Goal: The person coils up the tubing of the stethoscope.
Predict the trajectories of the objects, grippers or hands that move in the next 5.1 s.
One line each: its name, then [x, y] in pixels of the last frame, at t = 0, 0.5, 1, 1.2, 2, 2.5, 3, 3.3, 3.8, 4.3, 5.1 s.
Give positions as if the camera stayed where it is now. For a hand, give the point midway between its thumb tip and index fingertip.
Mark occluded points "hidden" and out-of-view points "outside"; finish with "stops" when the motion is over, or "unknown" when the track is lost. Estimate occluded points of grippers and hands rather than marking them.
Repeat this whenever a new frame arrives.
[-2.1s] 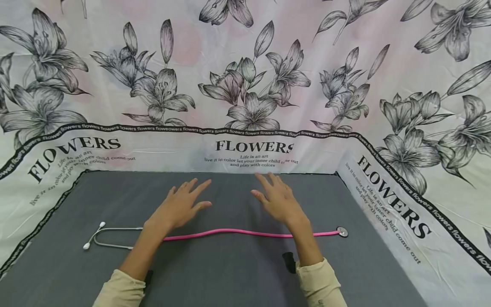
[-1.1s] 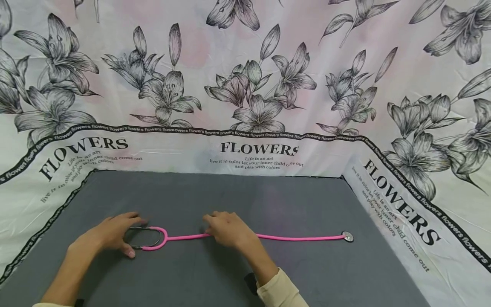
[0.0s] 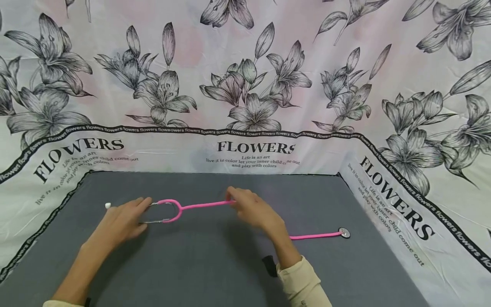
pink stethoscope: [219, 204] [237, 155] [257, 137] [256, 134] [245, 158] [238, 176] [237, 172] [233, 171] [233, 174] [239, 180] [232, 164]
left hand: [154, 215] [186, 170] [214, 145] [212, 150] [213, 159] [238, 178] [233, 174] [229, 175] [229, 178] [231, 187] [229, 166]
right hand: [234, 203] [261, 155] [287, 139] [285, 145] [271, 162] [238, 167] [240, 161] [238, 160] [236, 163] [248, 162] [236, 177]

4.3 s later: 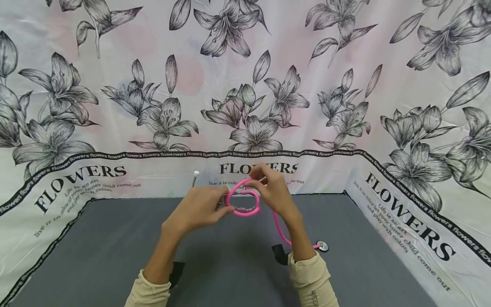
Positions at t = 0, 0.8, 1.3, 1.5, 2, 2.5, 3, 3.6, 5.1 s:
pink stethoscope: [242, 198] [238, 183] [230, 181] [228, 180] [229, 182] [235, 187] [245, 192] [245, 196] [239, 180]
left hand: [234, 207] [232, 185] [225, 183] [223, 183] [225, 183] [232, 189] [243, 194] [242, 206] [234, 183]
right hand: [251, 180] [239, 196] [230, 207] [228, 210] [238, 213] [245, 187] [251, 181] [253, 178] [245, 191]

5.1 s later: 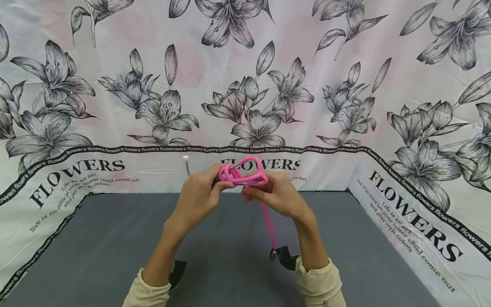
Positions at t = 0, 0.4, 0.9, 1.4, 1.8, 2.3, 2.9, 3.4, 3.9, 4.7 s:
pink stethoscope: [241, 177] [239, 172] [224, 164] [232, 175] [235, 186] [244, 197] [249, 209] [246, 203] [240, 185] [234, 174]
left hand: [236, 180] [234, 176] [221, 168] [229, 179] [233, 190] [242, 205] [245, 214] [246, 202] [238, 186] [231, 174]
right hand: [247, 188] [243, 189] [233, 202] [243, 206] [245, 194] [250, 187] [257, 185] [254, 187] [247, 188] [240, 190]

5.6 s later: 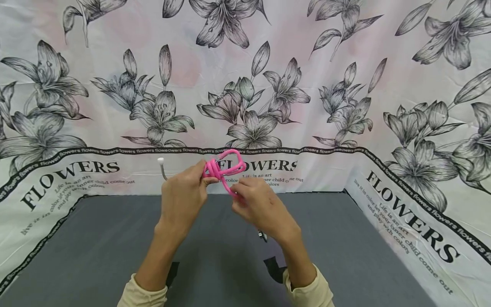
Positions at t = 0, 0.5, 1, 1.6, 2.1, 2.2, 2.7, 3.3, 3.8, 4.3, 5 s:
pink stethoscope: [219, 170] [226, 184] [229, 192] [236, 200] [243, 213] [240, 209] [228, 172] [223, 167] [235, 173] [240, 173] [248, 178]
left hand: [217, 178] [223, 190] [227, 201] [232, 209] [239, 216] [238, 211] [227, 177] [223, 177] [232, 177] [237, 175] [243, 178]
right hand: [237, 198] [245, 186] [243, 187] [246, 187] [256, 192] [252, 190] [244, 190] [236, 190] [247, 175] [264, 168] [263, 165]

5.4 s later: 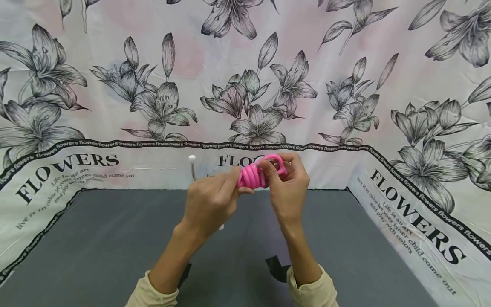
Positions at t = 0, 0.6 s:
pink stethoscope: [252, 176] [236, 178]
left hand: [247, 176] [232, 189]
right hand: [269, 160] [284, 153]

